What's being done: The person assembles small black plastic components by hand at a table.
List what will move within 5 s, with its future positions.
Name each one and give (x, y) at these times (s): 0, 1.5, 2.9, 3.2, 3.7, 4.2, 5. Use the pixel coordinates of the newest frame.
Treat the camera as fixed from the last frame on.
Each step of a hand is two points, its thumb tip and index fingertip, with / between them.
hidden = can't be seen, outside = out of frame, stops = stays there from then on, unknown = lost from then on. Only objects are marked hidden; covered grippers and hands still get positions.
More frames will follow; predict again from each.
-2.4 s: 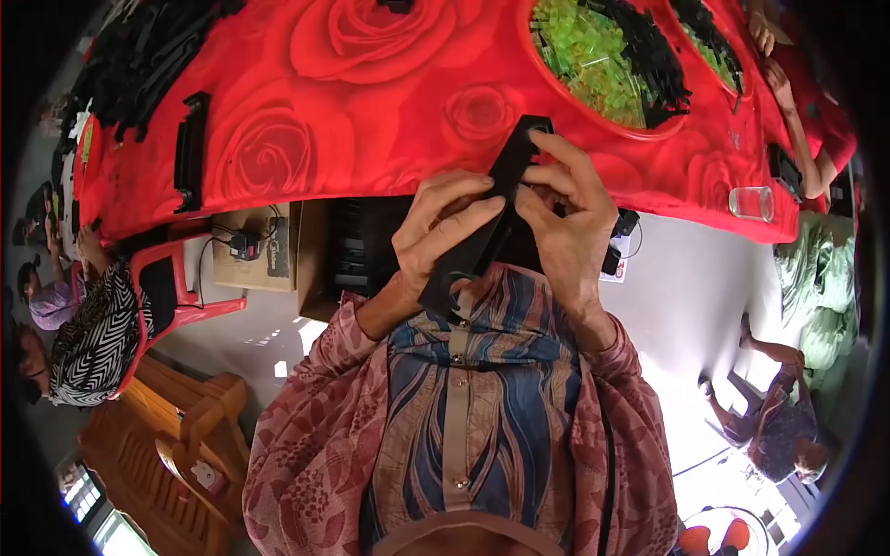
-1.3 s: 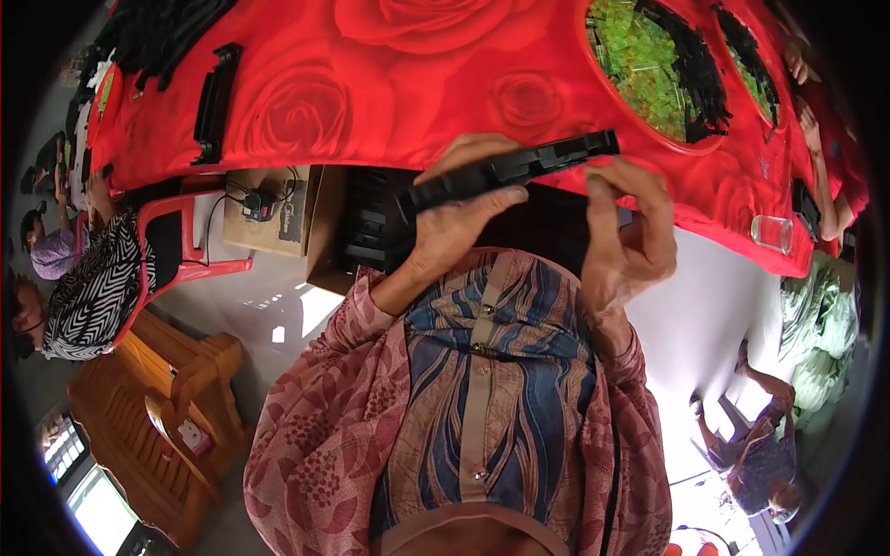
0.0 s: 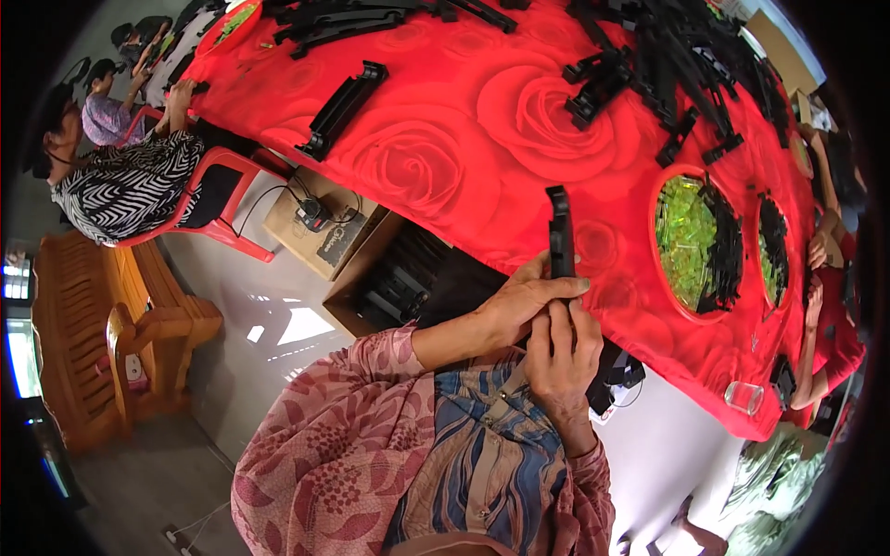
long black plastic frame: (560, 257) (354, 106) (347, 115) stops
long black plastic frame: (604, 92) (604, 92) (616, 89) (622, 145) (606, 227) (600, 229) (585, 236)
left hand: (584, 283)/(578, 268) (369, 114)/(336, 84) (583, 127)/(573, 99) (576, 167)/(570, 138) (545, 272)/(546, 231) (540, 281)/(539, 232) (523, 296)/(526, 271)
right hand: (548, 329)/(549, 310) (541, 329)/(541, 311) (528, 335)/(534, 319) (535, 336)/(539, 316) (674, 325)/(679, 323) (698, 306)/(704, 299) (674, 267)/(671, 259)

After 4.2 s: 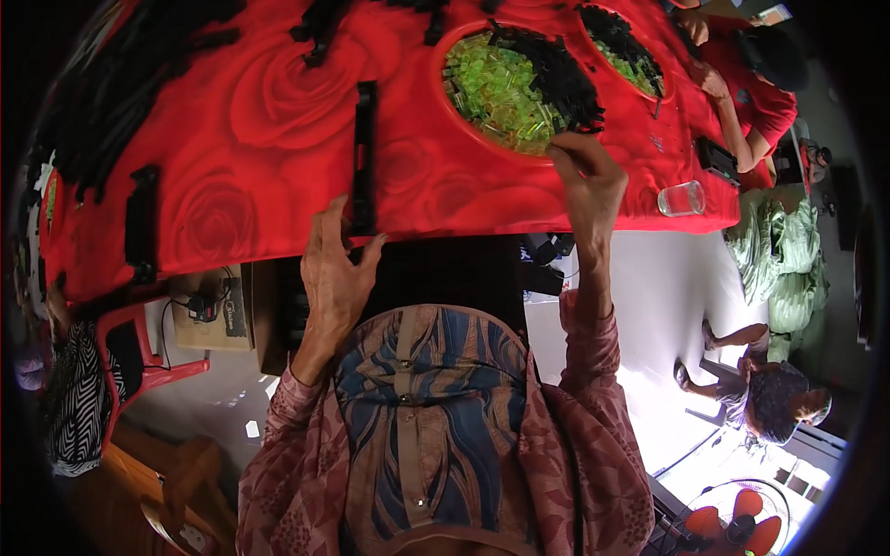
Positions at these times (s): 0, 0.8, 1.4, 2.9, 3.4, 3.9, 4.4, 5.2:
long black plastic frame: (364, 160) (349, 180) (351, 182) (372, 205) (375, 205) (384, 206) (384, 208) (368, 209)
small green level vial: hidden hidden (518, 142) (429, 197) (391, 208) (387, 213) (387, 216) hidden
left hand: (377, 236)/(341, 196) (365, 264)/(355, 239) (352, 233)/(372, 238) (371, 244)/(388, 215) (367, 232)/(382, 209) (367, 220)/(387, 212) (370, 221)/(388, 211) (377, 229)/(386, 217)
right hand: (556, 150)/(558, 140) (506, 130)/(499, 124) (499, 137)/(497, 123) (457, 200)/(446, 177) (416, 199)/(409, 190) (409, 201)/(396, 191) (406, 209)/(397, 202) (408, 240)/(399, 212)

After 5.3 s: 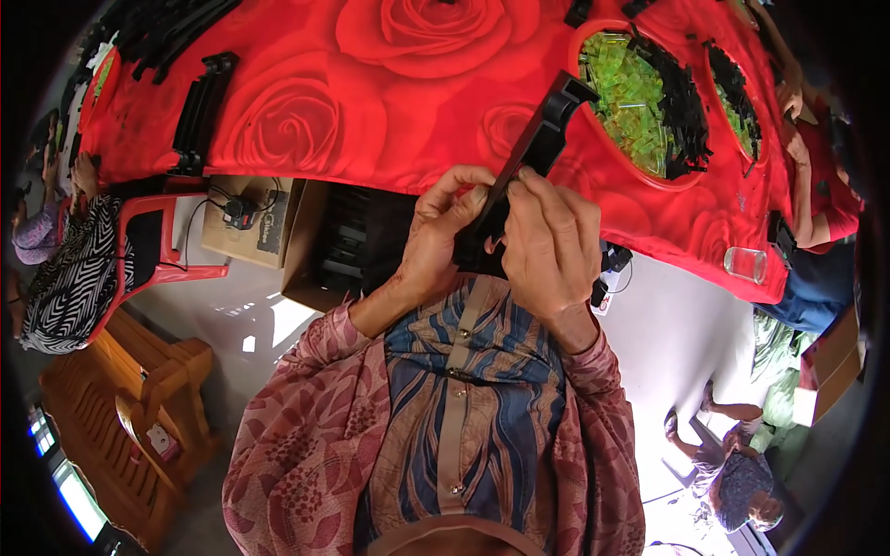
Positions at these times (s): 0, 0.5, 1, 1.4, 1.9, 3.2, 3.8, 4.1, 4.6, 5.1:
long black plastic frame: (523, 167) (523, 174) (522, 179) (533, 208) (526, 212) (460, 174) (449, 177) (451, 177) (452, 171) (456, 170)
small green level vial: hidden hidden hidden (519, 211) (512, 218) hidden hidden hidden (466, 205) hidden
left hand: (478, 189)/(493, 181) (475, 196)/(496, 179) (473, 183)/(496, 178) (489, 203)/(513, 211) (501, 226)/(515, 212) (437, 174)/(473, 156) (434, 189)/(469, 161) (438, 190)/(475, 163) (434, 183)/(471, 152) (442, 191)/(482, 153)
right hand: (516, 209)/(524, 181) (510, 201)/(510, 183) (570, 179)/(585, 146) (582, 149)/(584, 126) (544, 167)/(574, 145) (476, 209)/(498, 169) (469, 216)/(476, 190) (469, 212)/(475, 189) (477, 221)/(474, 187) (481, 211)/(482, 188)

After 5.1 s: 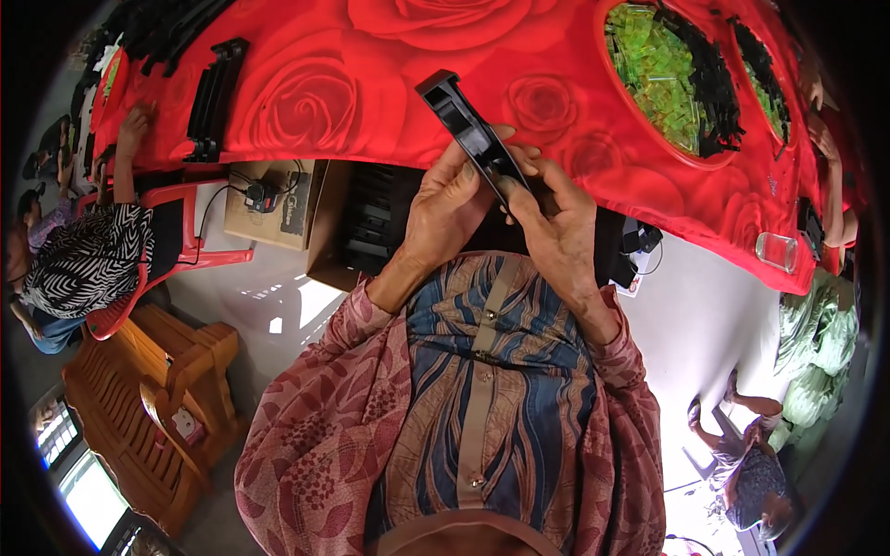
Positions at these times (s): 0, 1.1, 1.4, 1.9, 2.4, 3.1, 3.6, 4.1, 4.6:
long black plastic frame: (480, 146) (503, 154) (501, 153) (503, 155) (495, 175) (495, 176) (497, 173) (495, 171) (498, 177)
small black plastic strip: hidden hidden hidden hidden hidden hidden hidden (681, 101) (550, 175)
left hand: (466, 168)/(506, 128) (472, 139)/(515, 132) (473, 145)/(513, 138) (478, 149)/(509, 152) (475, 149)/(507, 154) (476, 156)/(511, 142) (475, 147)/(510, 156) (474, 143)/(511, 145) (531, 173)/(529, 165)
right hand: (507, 189)/(508, 165) (512, 177)/(545, 124) (507, 167)/(526, 123) (503, 171)/(508, 133) (710, 143)/(712, 134) (695, 100)/(686, 76) (692, 102)/(681, 76) (694, 102)/(695, 82) (566, 180)/(559, 156)

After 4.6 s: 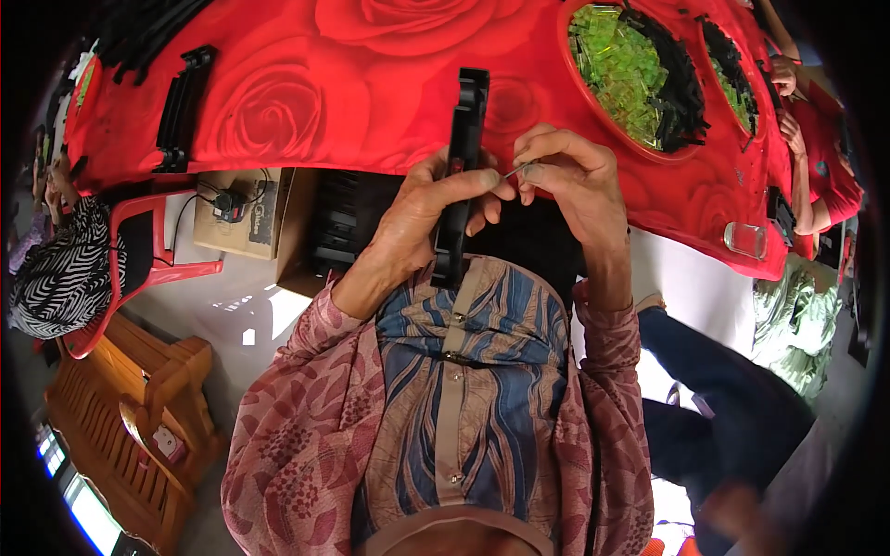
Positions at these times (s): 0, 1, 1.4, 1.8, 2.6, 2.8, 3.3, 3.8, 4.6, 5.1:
long black plastic frame: (460, 178) (461, 171) (457, 186) (463, 201) (435, 189) (456, 194) (480, 195) stops
small green level vial: hidden hidden hidden (465, 197) (444, 187) (455, 188) (484, 190) stops
small black plastic strip: (512, 174) (509, 182) (507, 192) (501, 189) (514, 193) (494, 188) (495, 196) (496, 204) (487, 208) (488, 204)
left hand: (493, 172)/(491, 165) (480, 169)/(485, 162) (432, 144)/(488, 159) (446, 178)/(480, 182) (451, 213)/(442, 162) (445, 215)/(460, 164) (446, 191)/(482, 169) (450, 195)/(485, 183) (459, 199)/(487, 178) (459, 196)/(486, 177)
right hand: (528, 178)/(521, 155) (531, 172)/(533, 166) (532, 183)/(532, 175) (523, 182)/(524, 175) (535, 197)/(541, 181) (520, 189)/(523, 178) (517, 197)/(522, 188) (521, 191)/(523, 189) (506, 195)/(511, 193) (509, 189)/(514, 191)

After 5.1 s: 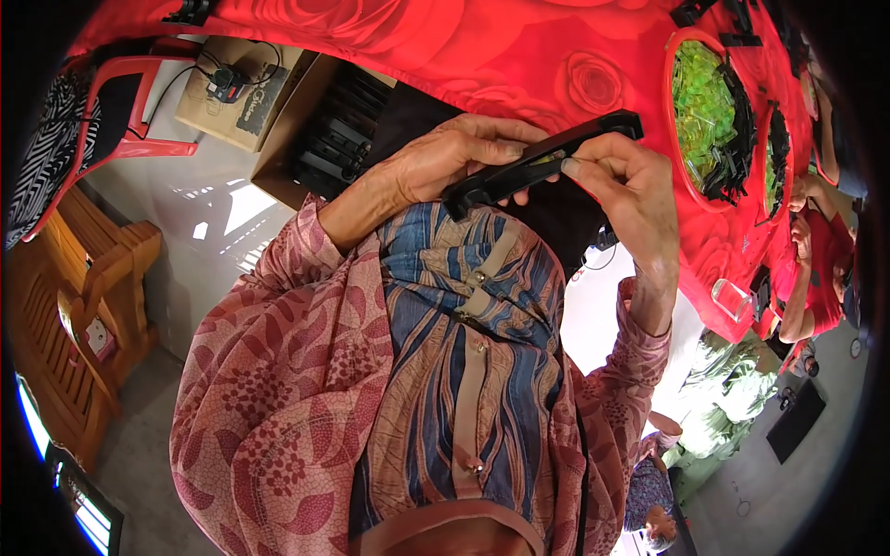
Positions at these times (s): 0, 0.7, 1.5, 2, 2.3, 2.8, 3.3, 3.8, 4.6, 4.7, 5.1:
long black plastic frame: (537, 163) (536, 165) (542, 149) (542, 154) (547, 159) (577, 175) (571, 183) (563, 187) (557, 175) (561, 169) (584, 170)
small black plastic strip: (545, 170) (543, 167) (542, 164) (541, 164) (542, 171) (565, 182) (559, 184) (554, 189) (557, 174) (557, 172) (573, 174)
left hand: (522, 150)/(545, 142) (527, 152)/(545, 142) (528, 167)/(535, 137) (524, 167)/(530, 142) (533, 167)/(536, 143) (543, 187)/(545, 166) (542, 180)/(544, 173) (544, 185)/(533, 185) (551, 175)/(526, 189) (549, 176)/(528, 182) (558, 183)/(561, 160)
right hand: (574, 165)/(577, 169) (571, 161)/(574, 166) (563, 161)/(572, 163) (563, 165)/(571, 167) (565, 171)/(574, 174) (688, 150)/(661, 127) (673, 138)/(642, 139) (661, 151)/(634, 155) (627, 129)/(609, 149) (631, 128)/(615, 147) (688, 141)/(659, 138)

